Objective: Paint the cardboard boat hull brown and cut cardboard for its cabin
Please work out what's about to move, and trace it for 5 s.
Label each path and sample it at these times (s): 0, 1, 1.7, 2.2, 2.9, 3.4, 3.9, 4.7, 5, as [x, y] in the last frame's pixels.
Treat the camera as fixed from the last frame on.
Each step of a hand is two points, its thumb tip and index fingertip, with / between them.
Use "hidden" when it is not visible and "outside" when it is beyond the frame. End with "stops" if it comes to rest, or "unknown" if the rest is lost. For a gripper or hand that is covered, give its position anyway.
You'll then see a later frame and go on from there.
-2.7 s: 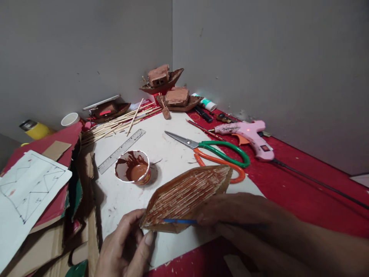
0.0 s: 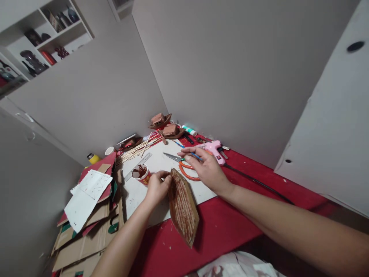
brown cardboard boat hull: [183, 206] [171, 204] [169, 198] [169, 198] [167, 202] [165, 202] [164, 198] stops
thin blue paintbrush: [189, 152] [190, 157] [190, 159] [166, 164] [140, 171] [150, 161] [167, 176] [167, 181] [181, 173]
left hand: [173, 174]/[171, 171] [136, 210]/[134, 216] [145, 202]/[143, 210] [146, 209]/[146, 217] [142, 207]/[146, 215] [141, 207]/[147, 214] [142, 206]/[147, 214] [143, 205]/[151, 206] [144, 205]/[152, 205]
right hand: [183, 155]/[182, 152] [187, 158]/[184, 156] [196, 156]/[187, 157] unknown

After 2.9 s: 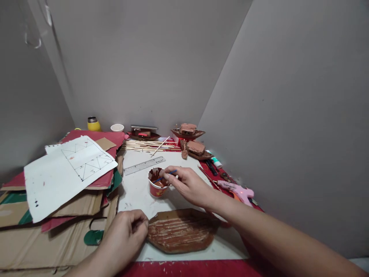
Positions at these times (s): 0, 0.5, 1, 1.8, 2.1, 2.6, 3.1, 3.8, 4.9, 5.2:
brown cardboard boat hull: [182, 231] [180, 230] [178, 223] [180, 225] [180, 225] [181, 224] [181, 224] [180, 221] stops
thin blue paintbrush: [170, 175] [192, 171] [208, 203] [206, 211] [225, 208] [210, 214] [211, 221] [203, 224] [214, 218] [199, 227]
left hand: [147, 222]/[147, 235] [145, 221]/[149, 234] [146, 220]/[148, 232] [150, 220]/[157, 224] [151, 220]/[156, 223] [151, 221]/[158, 224] [150, 221]/[157, 224] [150, 220]/[157, 227] [150, 220]/[156, 231] [150, 221]/[157, 231]
right hand: [165, 174]/[162, 181] [196, 169]/[192, 171] [215, 198]/[209, 200] [207, 207]/[201, 213] [225, 206]/[220, 208] [212, 215]/[205, 213] [214, 224]/[204, 217] [213, 231]/[201, 221] [219, 226]/[208, 216] [210, 234]/[197, 224]

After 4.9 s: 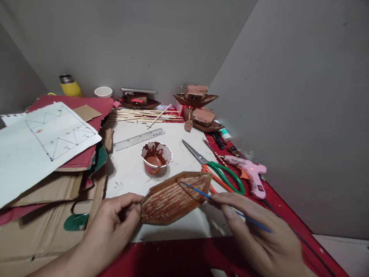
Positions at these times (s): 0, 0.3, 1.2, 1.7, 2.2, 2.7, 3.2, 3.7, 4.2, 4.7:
thin blue paintbrush: [221, 203] [201, 214] [221, 202] [220, 214] [204, 210] [202, 211] [226, 193] [208, 209] [225, 193] [220, 195]
right hand: [225, 211]/[214, 201] [214, 221]/[200, 213] [223, 208]/[211, 196] [226, 220]/[213, 213] [216, 217]/[201, 208] [212, 218]/[198, 209] [228, 198]/[218, 189] [217, 216]/[203, 206] [226, 198]/[216, 189] [223, 202]/[211, 192]

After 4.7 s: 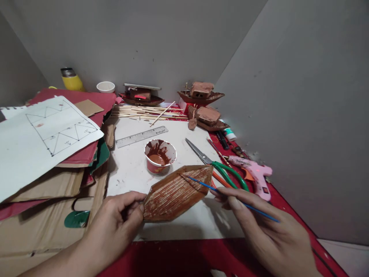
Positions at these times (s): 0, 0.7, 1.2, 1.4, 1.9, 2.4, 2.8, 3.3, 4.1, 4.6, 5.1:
thin blue paintbrush: [226, 196] [223, 196] [217, 202] [229, 197] [204, 217] [230, 194] [229, 196] [219, 203] [202, 210] [200, 213] [204, 211]
right hand: [228, 203]/[216, 192] [227, 202]/[216, 194] [224, 208]/[212, 200] [231, 202]/[220, 193] [218, 225]/[201, 216] [232, 198]/[222, 192] [233, 203]/[220, 193] [224, 209]/[211, 199] [217, 222]/[199, 211] [217, 223]/[198, 214] [217, 220]/[201, 210]

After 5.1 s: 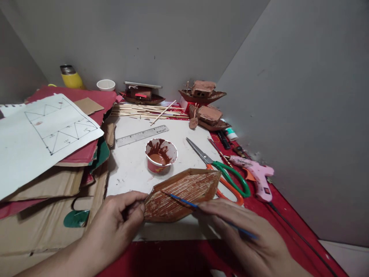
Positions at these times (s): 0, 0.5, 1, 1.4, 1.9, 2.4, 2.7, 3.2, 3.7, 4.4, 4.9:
thin blue paintbrush: [206, 212] [201, 218] [252, 205] [241, 171] [172, 154] [208, 144] [180, 152] [199, 145] [232, 184] [203, 188] [203, 212]
left hand: [148, 207]/[157, 209] [148, 207]/[155, 214] [149, 202]/[152, 215] [152, 211]/[154, 204] [152, 216]/[152, 213] [152, 216]/[153, 211] [152, 216]/[153, 211] [151, 214]/[153, 212] [152, 218]/[155, 205] [152, 215]/[154, 203] [152, 214]/[155, 202]
right hand: [219, 221]/[203, 210] [215, 225]/[198, 215] [252, 206]/[244, 200] [244, 175]/[228, 172] [173, 154]/[165, 159] [207, 139]/[203, 143] [177, 151]/[173, 157] [198, 142]/[198, 147] [236, 175]/[231, 180] [205, 183]/[203, 190] [206, 208]/[197, 213]

